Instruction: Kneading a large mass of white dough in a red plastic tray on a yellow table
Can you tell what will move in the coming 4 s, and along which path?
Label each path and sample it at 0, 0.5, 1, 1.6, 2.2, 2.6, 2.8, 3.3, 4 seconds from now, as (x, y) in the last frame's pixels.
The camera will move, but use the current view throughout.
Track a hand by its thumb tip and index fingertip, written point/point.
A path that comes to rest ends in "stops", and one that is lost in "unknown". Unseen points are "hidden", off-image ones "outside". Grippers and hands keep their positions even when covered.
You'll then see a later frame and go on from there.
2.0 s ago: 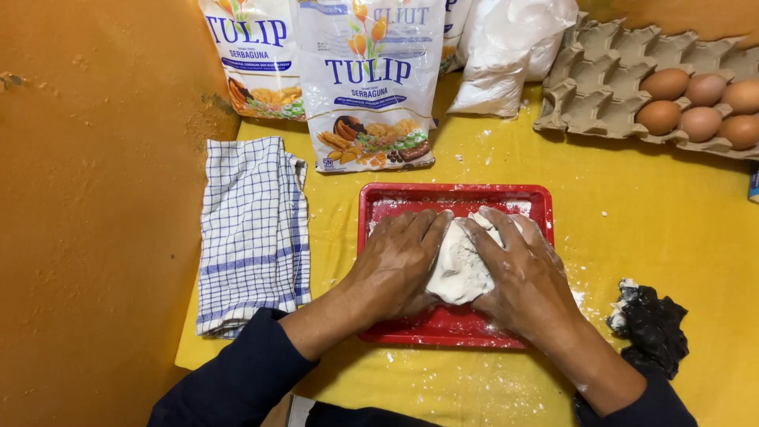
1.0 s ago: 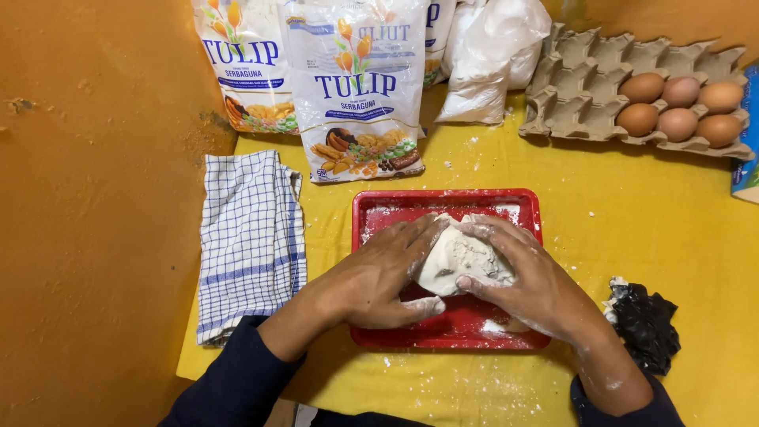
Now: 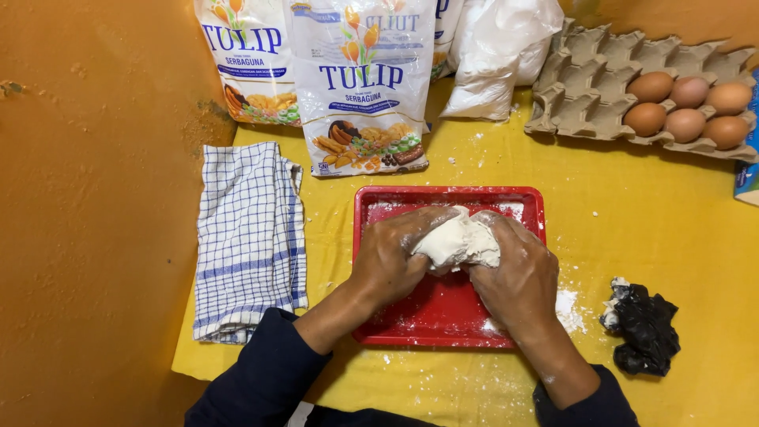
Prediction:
white dough: (458, 243) (460, 267) (447, 269) (450, 274) (443, 277) (448, 276) (447, 274) (449, 272) (440, 270)
red plastic tray: (451, 266) (442, 279) stops
left hand: (432, 248)/(451, 215) (413, 290)/(440, 220) (373, 274)/(442, 230) (405, 324)/(429, 217) (407, 316)/(441, 217) (414, 302)/(422, 240) (415, 298)/(421, 248) (401, 320)/(424, 232) (432, 290)/(444, 244)
right hand: (475, 254)/(485, 223) (493, 293)/(491, 230) (498, 307)/(469, 225) (471, 329)/(487, 235) (471, 325)/(463, 234) (463, 305)/(466, 244) (462, 297)/(471, 249) (474, 322)/(473, 222) (434, 300)/(459, 235)

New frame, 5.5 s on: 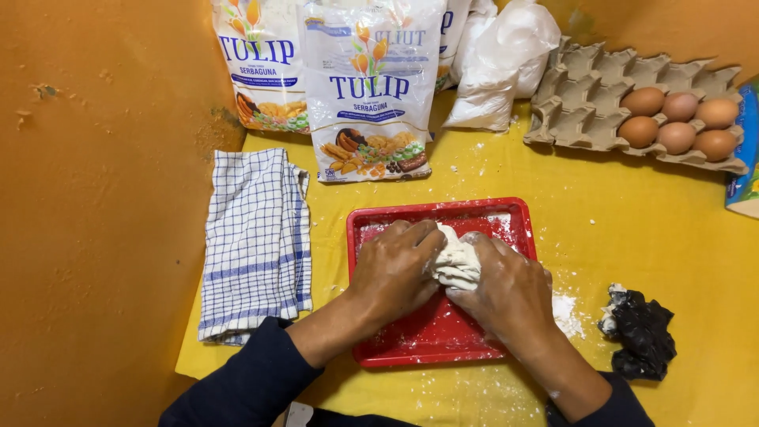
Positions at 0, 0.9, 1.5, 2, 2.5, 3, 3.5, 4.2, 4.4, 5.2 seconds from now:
white dough: (454, 259) (460, 264) (410, 265) (389, 255) (455, 273) (436, 278) (440, 289) (449, 280) (458, 267) (423, 284)
left hand: (428, 277)/(437, 252) (406, 269)/(405, 230) (372, 260)/(341, 214) (317, 251)/(310, 204) (439, 307)/(441, 260) (424, 282)/(426, 227) (443, 326)/(438, 254) (438, 276)/(442, 252) (414, 259)/(412, 219) (410, 328)/(389, 260)
right hand: (456, 296)/(474, 246) (520, 280)/(518, 231) (453, 340)/(438, 298) (480, 302)/(498, 256) (482, 310)/(488, 254) (423, 317)/(451, 228) (414, 364)/(443, 239) (468, 289)/(481, 249) (500, 266)/(533, 230) (467, 292)/(511, 244)

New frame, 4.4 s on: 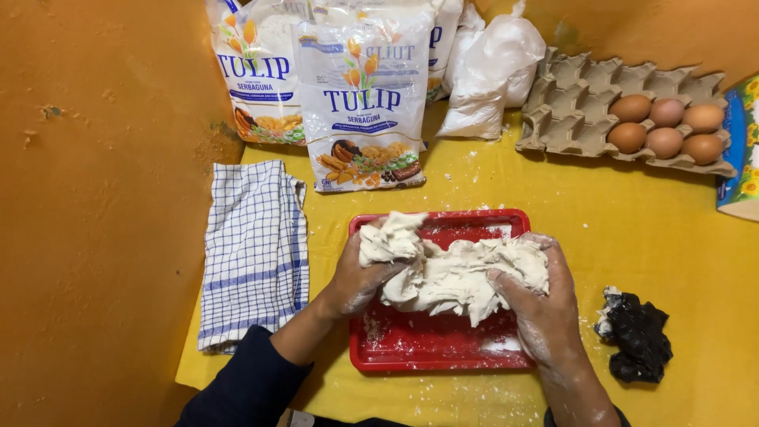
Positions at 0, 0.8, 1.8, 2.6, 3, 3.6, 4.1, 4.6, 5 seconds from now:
white dough: (453, 273) (417, 290) (457, 272) (501, 282) (573, 302) (490, 286) (548, 303) (657, 303) (454, 276)
left hand: (410, 266)/(408, 226) (401, 331)/(380, 265) (439, 335)/(460, 228) (450, 303)/(435, 244) (443, 308)/(435, 244) (464, 325)/(440, 233) (447, 304)/(440, 237) (440, 305)/(439, 245) (425, 337)/(436, 231)
right hand: (494, 271)/(526, 235) (462, 297)/(505, 249) (468, 320)/(476, 232) (512, 309)/(549, 266) (583, 335)/(640, 276) (492, 321)/(491, 265) (575, 382)/(602, 334) (563, 277)/(615, 299) (439, 344)/(444, 261)

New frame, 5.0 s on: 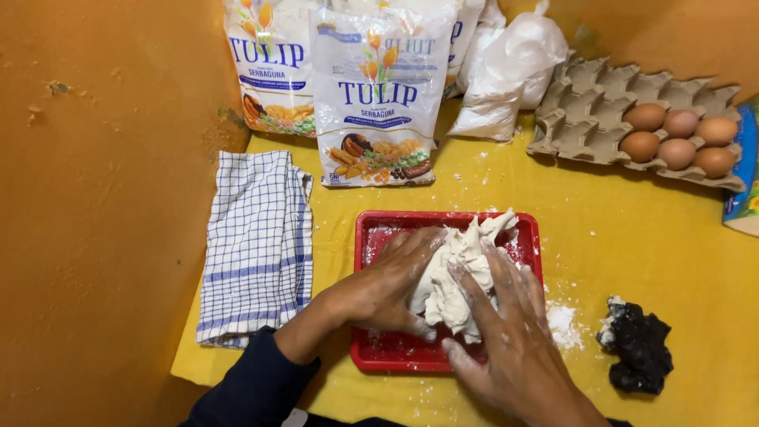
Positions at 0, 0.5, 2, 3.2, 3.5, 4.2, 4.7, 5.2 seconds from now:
white dough: (463, 279) (468, 283) (461, 290) (470, 289) (458, 287) (452, 287) (459, 292) (465, 294)
left hand: (430, 339)/(446, 232) (460, 343)/(449, 237) (440, 317)/(446, 234) (441, 312)/(451, 246) (445, 312)/(444, 251) (400, 289)/(427, 262) (419, 325)/(433, 228) (402, 313)/(433, 258)
right hand: (444, 347)/(455, 264) (488, 343)/(490, 226) (454, 352)/(473, 240) (504, 267)/(488, 246) (454, 323)/(484, 265) (457, 314)/(471, 255) (490, 351)/(489, 250) (513, 367)/(502, 271)

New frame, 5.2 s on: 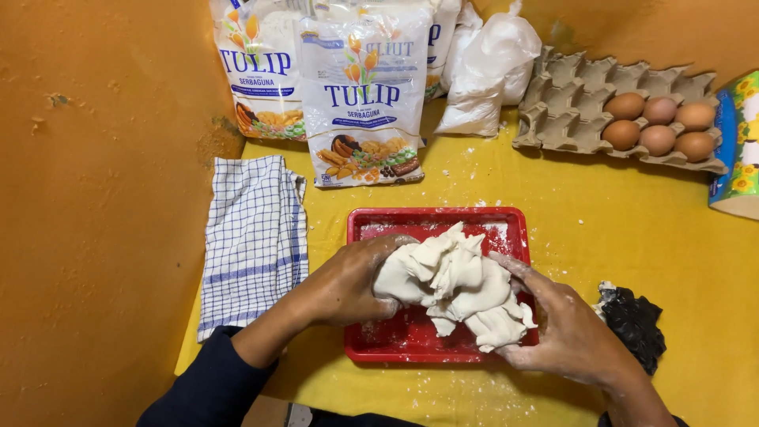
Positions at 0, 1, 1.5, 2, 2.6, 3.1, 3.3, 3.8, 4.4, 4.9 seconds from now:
white dough: (453, 282) (429, 275) (429, 274) (441, 275) (451, 265) (444, 295) (429, 291) (427, 290) (436, 264) (437, 262)
left hand: (392, 303)/(420, 248) (437, 350)/(437, 240) (426, 301)/(425, 254) (392, 332)/(410, 227) (401, 274)/(424, 217) (399, 295)/(433, 257) (394, 320)/(433, 252) (421, 264)/(416, 240) (426, 237)/(415, 230) (383, 244)/(380, 224)
right hand: (503, 351)/(489, 259) (418, 273)/(440, 232) (420, 236)/(451, 252) (484, 237)/(476, 228) (481, 306)/(482, 261) (489, 267)/(463, 257) (454, 275)/(476, 240) (440, 257)/(447, 257) (440, 207)/(455, 230) (492, 219)/(476, 227)

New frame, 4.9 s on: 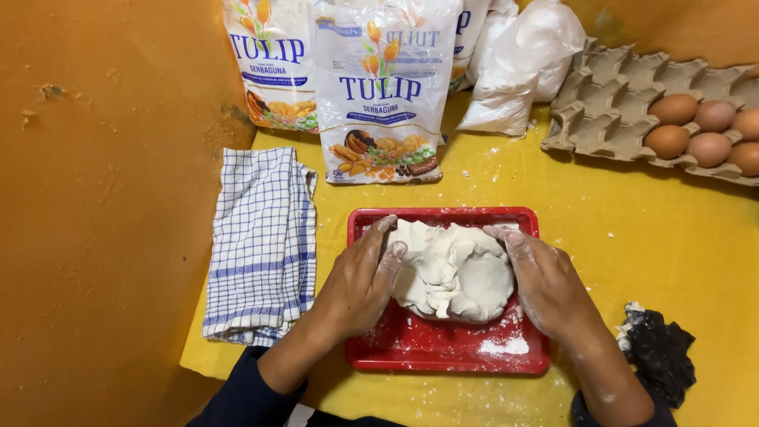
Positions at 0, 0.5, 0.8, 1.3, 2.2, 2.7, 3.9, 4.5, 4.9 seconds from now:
white dough: (451, 272) (471, 286) (467, 296) (447, 286) (471, 286) (469, 289) (463, 294) (460, 284) (459, 282)
red plastic tray: (446, 288) (460, 298) stops
left hand: (395, 250)/(393, 225) (443, 323)/(430, 220) (435, 318)/(434, 231) (431, 287)/(445, 249) (433, 333)/(441, 246) (446, 332)/(442, 248) (457, 302)/(458, 242) (458, 246)/(439, 249) (424, 260)/(428, 237)
right hand: (515, 231)/(496, 236) (553, 266)/(523, 250) (526, 267)/(517, 267) (425, 278)/(448, 235) (476, 281)/(498, 227) (471, 347)/(520, 246) (463, 300)/(470, 238) (465, 237)/(488, 260) (518, 228)/(488, 243)

